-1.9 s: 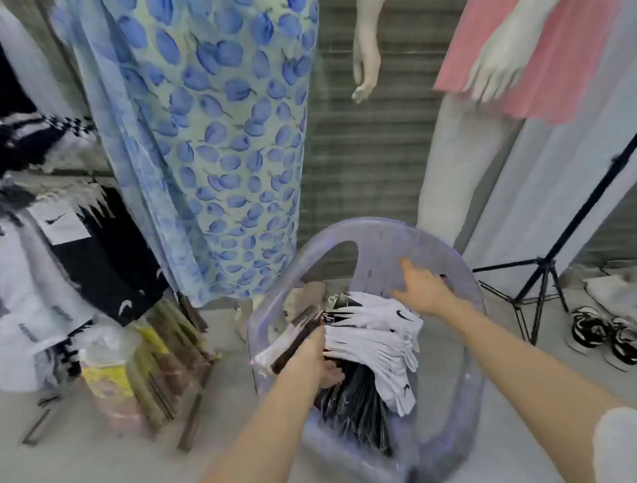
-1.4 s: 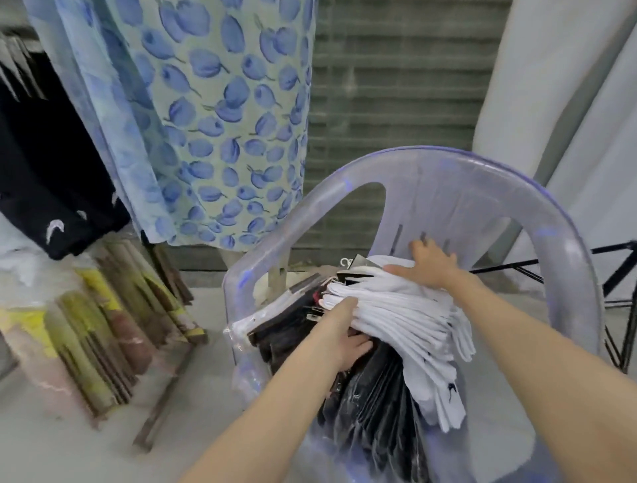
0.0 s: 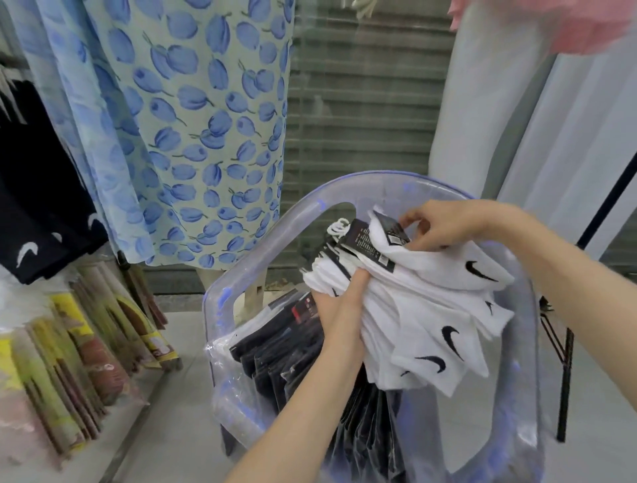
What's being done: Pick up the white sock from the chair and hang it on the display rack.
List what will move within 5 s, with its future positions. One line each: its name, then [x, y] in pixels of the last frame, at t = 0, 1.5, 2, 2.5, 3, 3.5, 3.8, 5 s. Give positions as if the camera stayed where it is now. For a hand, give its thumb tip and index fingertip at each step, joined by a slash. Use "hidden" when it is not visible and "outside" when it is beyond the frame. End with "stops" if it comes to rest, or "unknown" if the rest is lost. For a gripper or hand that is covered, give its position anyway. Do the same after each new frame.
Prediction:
bundle of white socks: [403, 304] hidden hidden hidden hidden hidden outside outside

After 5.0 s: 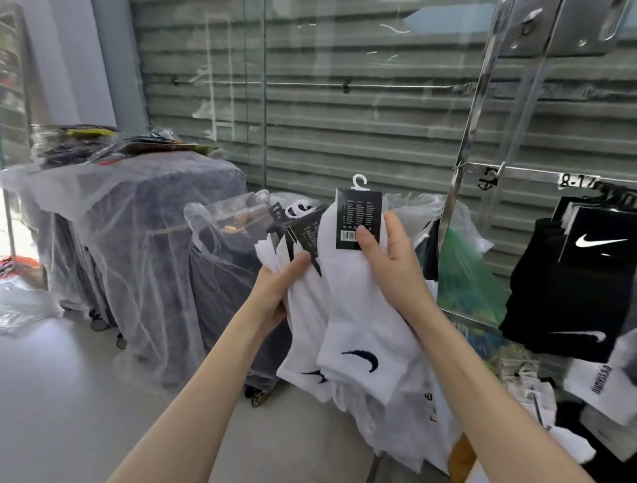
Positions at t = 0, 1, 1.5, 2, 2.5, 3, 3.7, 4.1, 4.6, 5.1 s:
bundle of white socks: [304, 309] [322, 331] [329, 339] [356, 346] [365, 350] [359, 348] [367, 350] [364, 351] [378, 350] [385, 339]
white ankle sock pair: [360, 299] [458, 288] [464, 258] [466, 258] [471, 248] [479, 237] hidden hidden hidden hidden
white ankle sock pair: hidden hidden hidden hidden hidden [406, 338] [462, 284] [464, 268] [465, 251] [475, 262]
left hand: [315, 253]/[313, 245] [295, 264]/[300, 263] [303, 265]/[313, 267] [332, 268]/[334, 262] [343, 271]/[346, 263] [351, 265]/[354, 260] [354, 277]/[354, 271] [342, 276]/[353, 272] [365, 277]/[362, 267] [375, 260]/[375, 250]
right hand: [357, 226]/[354, 223] [468, 228]/[467, 219] [482, 207]/[483, 209] [485, 211]/[483, 210] [481, 241]/[506, 209] [360, 277]/[374, 264] [457, 222]/[470, 211] [472, 220]/[484, 215] [467, 225]/[497, 201] [418, 213]/[423, 220]

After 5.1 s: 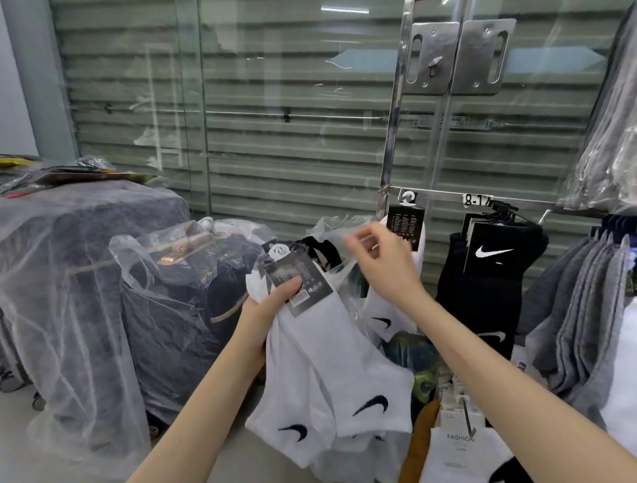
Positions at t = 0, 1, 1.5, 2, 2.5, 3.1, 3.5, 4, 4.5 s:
bundle of white socks: [317, 364] [318, 339] [331, 338] [328, 344] [312, 346] [311, 357] [333, 351] [313, 344] [321, 350]
white ankle sock pair: hidden [402, 284] [401, 286] [396, 256] hidden hidden hidden hidden hidden
white ankle sock pair: hidden hidden hidden [322, 333] [390, 300] [406, 290] [391, 277] [409, 234] hidden
white ankle sock pair: hidden hidden hidden hidden hidden hidden hidden [370, 330] [399, 299]
left hand: [302, 284]/[306, 274] [310, 255]/[316, 255] [324, 254]/[333, 252] [307, 253]/[326, 258] [298, 264]/[302, 269] [299, 258]/[312, 266] [324, 259]/[327, 261] [319, 266]/[326, 263] [320, 272]/[327, 270]
right hand: [342, 236]/[349, 242] [390, 237]/[391, 229] [396, 243]/[402, 238] [317, 278]/[327, 261] [388, 255]/[382, 241] [410, 246]/[412, 242] [382, 238]/[409, 219] [361, 252]/[366, 251] [391, 240]/[403, 236]

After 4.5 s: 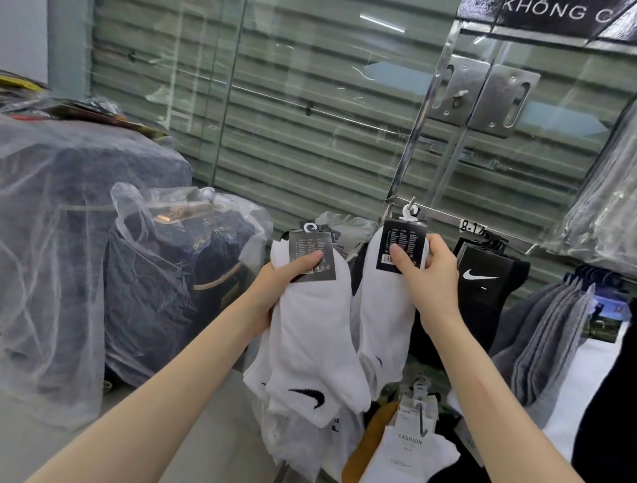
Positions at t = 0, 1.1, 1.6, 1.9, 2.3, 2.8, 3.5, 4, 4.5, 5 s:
bundle of white socks: [307, 329] [323, 333] [303, 340] [297, 337] [305, 340] [307, 340] [292, 345] [297, 334] [300, 333] [307, 329]
white ankle sock pair: [386, 299] [391, 266] [412, 241] hidden hidden hidden hidden hidden hidden hidden
white ankle sock pair: hidden hidden [374, 311] [387, 287] [388, 298] [384, 277] [404, 260] hidden hidden hidden
folded white sock pair: hidden hidden hidden hidden hidden hidden [327, 322] [372, 283] [384, 291] [383, 278]
left hand: [322, 257]/[327, 258] [343, 258]/[347, 261] [322, 267]/[328, 271] [311, 261]/[320, 272] [320, 266]/[330, 276] [324, 266]/[331, 275] [312, 243]/[333, 258] [304, 255]/[307, 257] [307, 254]/[311, 259] [317, 245]/[322, 250]
right hand: [391, 244]/[403, 242] [350, 254]/[384, 239] [368, 263]/[377, 251] [388, 251]/[397, 241] [399, 260]/[424, 247] [382, 271]/[383, 240] [340, 265]/[339, 257] [384, 238]/[389, 230] [398, 250]/[404, 241] [394, 243]/[427, 229]

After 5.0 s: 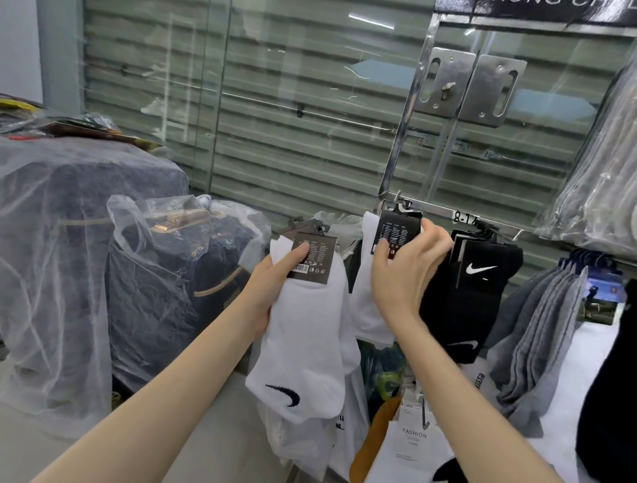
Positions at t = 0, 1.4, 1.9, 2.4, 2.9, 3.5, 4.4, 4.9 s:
bundle of white socks: [304, 329] [302, 334] [302, 332] [317, 335] [314, 370] [315, 338] [302, 325] [314, 326]
white sock pair with black logo: hidden [376, 294] [381, 286] [379, 276] [396, 257] hidden hidden hidden
folded white sock pair: hidden hidden hidden hidden [328, 307] [375, 279] [383, 280] [379, 266]
left hand: [309, 245]/[315, 249] [309, 262]/[314, 265] [306, 257]/[313, 264] [326, 247]/[337, 256] [314, 251]/[329, 255] [299, 257]/[305, 253] [291, 246]/[301, 248] [311, 251]/[313, 245]
right hand: [386, 238]/[417, 222] [376, 247]/[381, 235] [386, 243]/[404, 238] [381, 236]/[411, 226] [336, 260]/[342, 244] [379, 236]/[380, 222] [390, 242]/[395, 239] [352, 251]/[379, 244]

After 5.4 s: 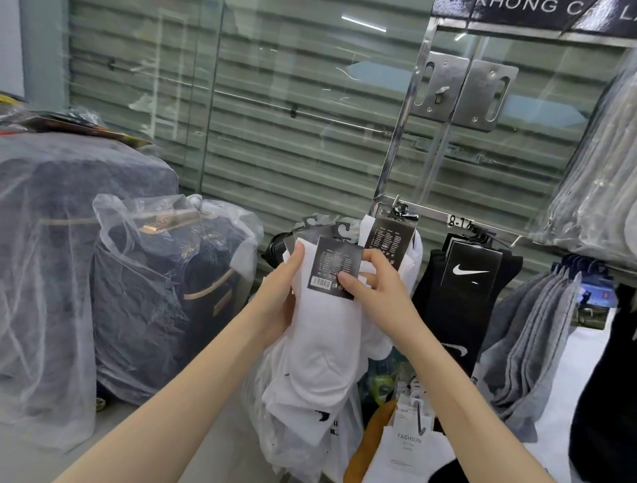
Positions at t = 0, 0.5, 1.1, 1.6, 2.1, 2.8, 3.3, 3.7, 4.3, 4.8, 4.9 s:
bundle of white socks: [304, 378] [294, 369] [296, 324] [293, 328] [301, 329] [306, 296] [302, 308] [305, 307] [305, 305] [331, 327] [351, 343]
folded white sock pair: [326, 319] [333, 309] [360, 298] [374, 290] [377, 291] [406, 243] hidden hidden hidden hidden hidden
long white sock pair with black logo: hidden hidden hidden hidden hidden [353, 327] [359, 324] [363, 334] [366, 327] [379, 319] [403, 289]
left hand: [300, 242]/[330, 258] [315, 245]/[330, 261] [286, 249]/[292, 244] [281, 247]/[291, 245] [296, 245]/[308, 242] [293, 252]/[306, 254] [290, 254]/[303, 251] [293, 254]/[306, 252] [294, 251]/[309, 250] [348, 246]/[366, 254] [353, 241]/[370, 247]
right hand: [338, 271]/[343, 258] [347, 263]/[348, 251] [379, 258]/[375, 247] [390, 248]/[398, 238] [397, 246]/[422, 231] [366, 253]/[363, 251] [384, 266]/[386, 256] [383, 272]/[385, 265] [388, 266]/[390, 261] [399, 259]/[426, 256] [402, 263]/[423, 249]

